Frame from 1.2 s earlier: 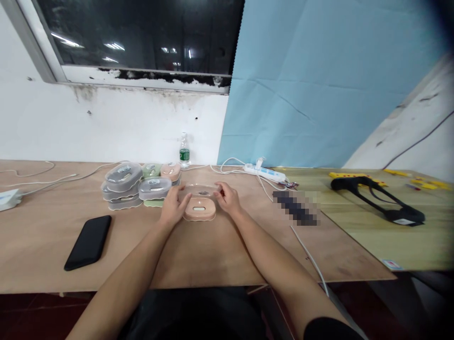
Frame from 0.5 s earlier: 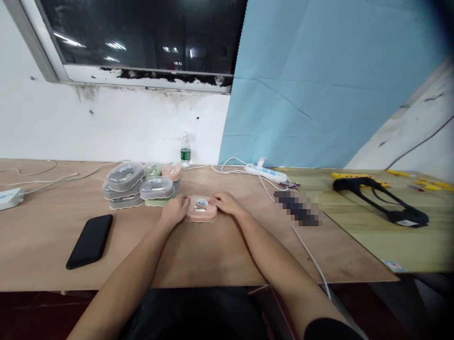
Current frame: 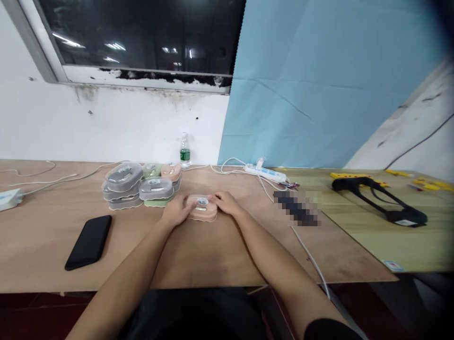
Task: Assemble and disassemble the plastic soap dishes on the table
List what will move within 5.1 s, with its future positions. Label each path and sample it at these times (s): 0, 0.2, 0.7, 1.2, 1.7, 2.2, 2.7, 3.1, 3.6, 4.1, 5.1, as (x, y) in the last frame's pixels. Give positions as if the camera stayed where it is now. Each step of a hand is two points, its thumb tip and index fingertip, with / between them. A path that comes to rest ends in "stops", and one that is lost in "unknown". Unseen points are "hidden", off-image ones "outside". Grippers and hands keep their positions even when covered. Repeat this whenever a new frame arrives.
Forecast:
pink soap dish tray: (202, 211) (203, 209) (202, 207) (202, 206) (203, 205) (201, 205) (197, 206) (189, 195) (187, 194) stops
clear soap dish lid: (202, 203) (203, 202) (202, 200) (202, 199) (203, 198) (201, 198) (196, 198) (188, 188) stops
left hand: (196, 204)/(189, 196) (201, 217)/(193, 193) (199, 213)/(192, 192) (198, 213)/(193, 192) (198, 210)/(191, 191) (193, 208)/(190, 191) (194, 201)/(194, 195) (193, 202)/(194, 193) (194, 202)/(194, 193) (211, 222)/(212, 210) (211, 221)/(212, 213)
right hand: (209, 196)/(216, 204) (210, 195)/(216, 203) (211, 194)/(214, 201) (211, 194)/(213, 201) (211, 194)/(212, 199) (210, 195)/(208, 194) (201, 199)/(208, 207) (209, 194)/(213, 200) (209, 197)/(210, 200) (207, 199)/(207, 198) (207, 200)/(206, 198)

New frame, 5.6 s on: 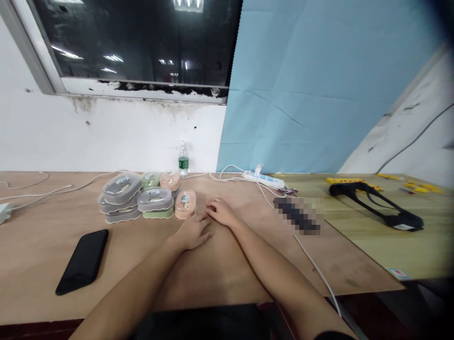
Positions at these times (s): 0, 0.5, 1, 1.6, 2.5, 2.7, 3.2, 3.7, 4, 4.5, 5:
pink soap dish tray: (185, 207) (185, 203) (198, 208) (195, 208) (194, 206) (194, 206) (194, 206) (195, 206) (195, 206) (195, 207) (194, 197)
clear soap dish lid: (185, 199) (186, 198) (198, 203) (195, 201) (218, 196) (218, 195) (217, 193) stops
left hand: (212, 235)/(213, 223) (198, 214)/(194, 202) (205, 223)/(205, 208) (201, 218)/(186, 195) (198, 220)/(193, 204) (199, 220)/(194, 206) (199, 221)/(194, 207) (200, 221)/(195, 209) (199, 222)/(195, 209) (197, 222)/(194, 212) (198, 213)/(191, 206)
right hand: (207, 210)/(206, 207) (206, 212)/(206, 208) (210, 204)/(205, 200) (202, 210)/(200, 196) (216, 201)/(219, 194) (214, 203)/(217, 197) (222, 200)/(221, 195) (220, 200)/(221, 195) (215, 202)/(213, 197) (213, 204)/(209, 198) (206, 209)/(203, 205)

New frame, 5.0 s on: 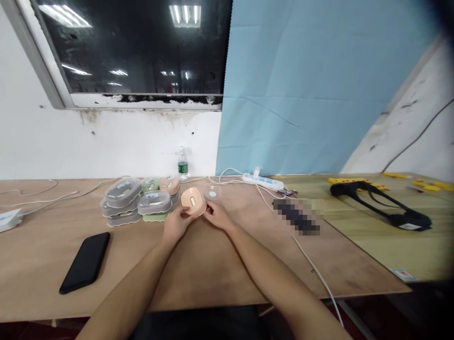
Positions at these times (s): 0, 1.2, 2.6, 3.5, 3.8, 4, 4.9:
pink soap dish tray: (193, 201) (199, 201) (198, 194) (224, 187) (228, 191) stops
cream soap dish base: hidden (227, 184) (240, 193) stops
left hand: (196, 216)/(190, 209) (200, 219)/(196, 208) (197, 218)/(195, 204) (202, 225)/(203, 220) (200, 223)/(200, 212) (197, 218)/(195, 207) (171, 207)/(167, 194)
right hand: (204, 212)/(202, 208) (236, 194)/(233, 189) (197, 212)/(195, 208) (230, 197)/(229, 196) stops

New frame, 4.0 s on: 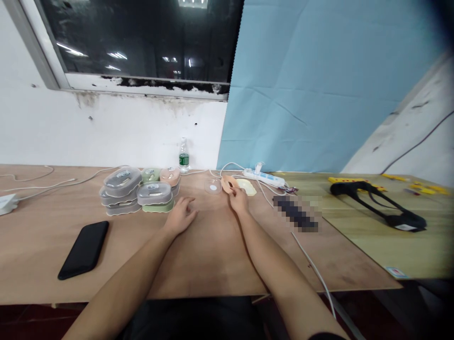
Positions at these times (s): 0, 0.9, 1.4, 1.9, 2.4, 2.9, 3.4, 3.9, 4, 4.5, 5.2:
gray soap dish tray: (155, 196) (154, 196) (158, 194) (161, 194) (202, 208) (195, 205) (195, 208) (195, 209) (195, 209) (194, 205) (194, 210)
clear soap dish lid: (155, 191) (155, 190) (158, 189) (161, 189) (201, 201) (195, 198) (195, 199) (194, 196) (194, 195) (192, 187) (189, 185)
left hand: (197, 210)/(196, 199) (171, 198)/(167, 185) (172, 197)/(173, 184) (174, 200)/(174, 185) (196, 215)/(206, 203) (198, 217)/(192, 191) (199, 214)/(192, 192) (198, 210)/(191, 189) (198, 210)/(192, 188) (200, 213)/(189, 187) (193, 204)/(185, 188)
right hand: (232, 193)/(230, 187) (232, 193)/(228, 188) (225, 191)/(222, 188) (217, 193)/(213, 191) (210, 197)/(205, 192) (200, 209)/(199, 193) (202, 203)/(201, 194) (203, 202)/(202, 189) (202, 203)/(199, 189) (200, 207)/(194, 196) (204, 199)/(202, 193)

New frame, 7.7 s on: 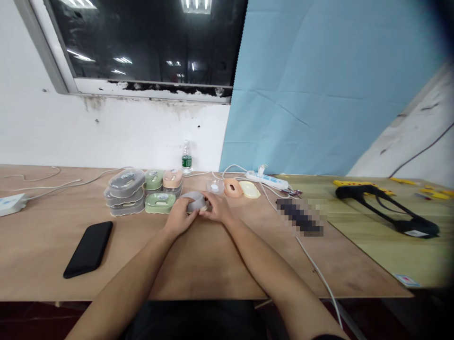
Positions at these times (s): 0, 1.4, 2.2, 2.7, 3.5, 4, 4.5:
gray soap dish tray: (194, 201) (238, 176) (233, 183) stops
cream soap dish base: (201, 210) (198, 212) (196, 210) (196, 210) (193, 203) (193, 190) (246, 169)
left hand: (197, 209)/(195, 202) (201, 217)/(199, 205) (202, 223)/(200, 211) (202, 224)/(200, 209) (197, 212)/(199, 209) (194, 205)/(195, 201) (188, 205)/(185, 194)
right hand: (200, 211)/(201, 192) (236, 187)/(236, 186) (235, 191)/(234, 188) (235, 192)/(234, 187) (235, 189)/(232, 184) (198, 208)/(197, 202) (243, 186)/(241, 185)

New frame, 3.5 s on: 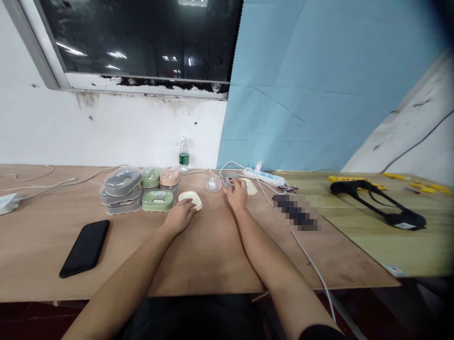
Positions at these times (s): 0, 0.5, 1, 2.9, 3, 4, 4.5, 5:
cream soap dish base: (190, 200) (190, 187) (243, 166) (246, 183) stops
green soap dish: (157, 201) (157, 201) (154, 200) (191, 202) stops
clear soap dish lid: (157, 195) (157, 195) (155, 195) (191, 197) (191, 197) (185, 184) (212, 181) (212, 182)
left hand: (195, 209)/(197, 206) (191, 202)/(193, 198) (185, 202)/(182, 191) (191, 209)/(181, 193) (191, 210)/(181, 192) (187, 197)/(190, 193) (193, 207)/(187, 198) (194, 210)/(188, 201)
right hand: (232, 186)/(229, 180) (195, 205)/(194, 199) (240, 183)/(238, 182) (251, 187)/(252, 183) (251, 184)/(251, 180) (196, 206)/(188, 204) (215, 189)/(211, 185) (212, 192)/(212, 183)

